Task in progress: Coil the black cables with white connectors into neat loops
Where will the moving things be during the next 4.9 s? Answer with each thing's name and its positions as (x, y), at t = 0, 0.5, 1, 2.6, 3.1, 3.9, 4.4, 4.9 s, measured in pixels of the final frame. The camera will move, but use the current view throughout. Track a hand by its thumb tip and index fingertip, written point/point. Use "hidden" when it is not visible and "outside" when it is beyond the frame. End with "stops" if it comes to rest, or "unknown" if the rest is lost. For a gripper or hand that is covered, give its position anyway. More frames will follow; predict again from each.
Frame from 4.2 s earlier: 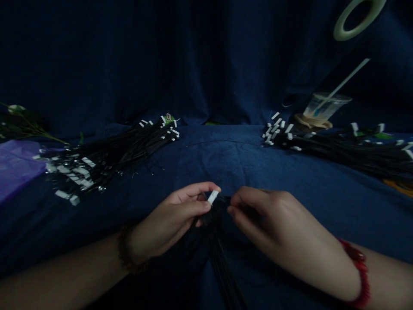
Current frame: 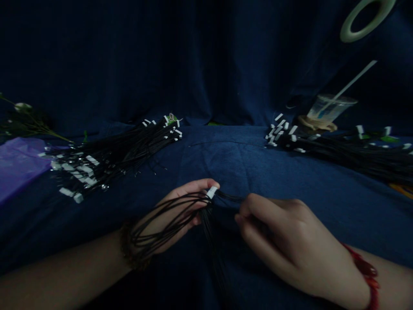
bunch of black cables with white connectors: (207, 208) (216, 216) (211, 207) (209, 205) (211, 211) (213, 212) (221, 219) (210, 203)
left hand: (213, 199)/(218, 187) (222, 208)/(228, 192) (215, 198)/(218, 186) (212, 201)/(217, 183) (213, 203)/(217, 186) (215, 204)/(219, 186) (221, 210)/(225, 194) (211, 195)/(212, 179)
right hand: (244, 221)/(244, 231) (237, 214)/(238, 224) (233, 236)/(233, 250) (247, 206)/(247, 213) (246, 214)/(247, 218) (246, 217)/(247, 223) (239, 215)/(237, 220) unknown

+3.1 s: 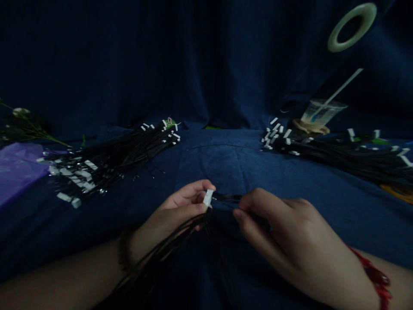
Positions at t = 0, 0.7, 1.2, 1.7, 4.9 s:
bunch of black cables with white connectors: (208, 214) (210, 215) (218, 222) (207, 206) (206, 211)
left hand: (210, 206)/(214, 189) (211, 207)/(215, 190) (218, 213)/(222, 197) (208, 198)/(209, 183) (211, 205)/(214, 187)
right hand: (242, 217)/(242, 220) (242, 219)/(243, 225) (235, 217)/(233, 223) unknown

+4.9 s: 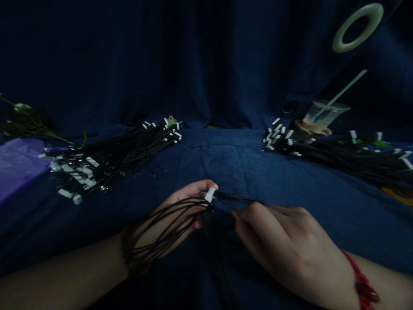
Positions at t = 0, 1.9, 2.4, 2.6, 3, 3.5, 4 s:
left hand: (213, 204)/(216, 186) (212, 198)/(214, 184) (212, 197)/(212, 184) (208, 195)/(209, 182) (211, 197)/(213, 183) (213, 205)/(215, 186) (213, 206)/(215, 187)
right hand: (242, 225)/(246, 237) (227, 237)/(225, 250) (236, 222)/(220, 220) (270, 194)/(263, 202) (316, 124)/(289, 126) (251, 215)/(250, 223) (252, 217)/(253, 229)

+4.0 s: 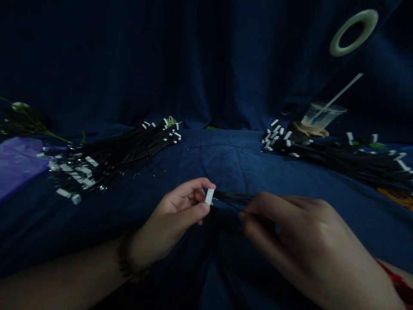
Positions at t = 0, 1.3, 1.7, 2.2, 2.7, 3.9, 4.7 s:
bunch of black cables with white connectors: (213, 214) (212, 209) (209, 206) (211, 208) (208, 205) (212, 213) (221, 221)
left hand: (212, 205)/(215, 186) (214, 199)/(216, 184) (211, 201)/(211, 181) (213, 197)/(213, 181) (210, 195)/(211, 181) (212, 206)/(215, 186) (219, 217)/(223, 200)
right hand: (252, 216)/(252, 228) (250, 208)/(247, 206) (252, 251)/(242, 262) (223, 221)/(217, 234) (237, 214)/(224, 211) (249, 223)/(243, 228) (240, 224)/(239, 232)

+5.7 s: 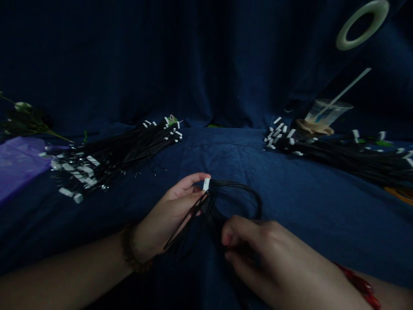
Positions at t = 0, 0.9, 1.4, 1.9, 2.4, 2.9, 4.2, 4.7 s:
bunch of black cables with white connectors: (208, 202) (214, 207) (214, 207) (209, 204) (213, 206) (220, 219) (213, 205) (216, 208)
left hand: (214, 194)/(210, 177) (214, 195)/(216, 182) (214, 196)/(216, 182) (214, 195)/(213, 180) (214, 198)/(214, 181) (217, 212)/(220, 193) (212, 196)/(211, 181) (215, 198)/(216, 184)
right hand: (240, 249)/(225, 246) (218, 223)/(214, 228) (220, 216)/(217, 232) (263, 197)/(256, 201) (318, 126)/(322, 126) (244, 220)/(245, 235) (260, 261)/(260, 287) (230, 233)/(228, 247)

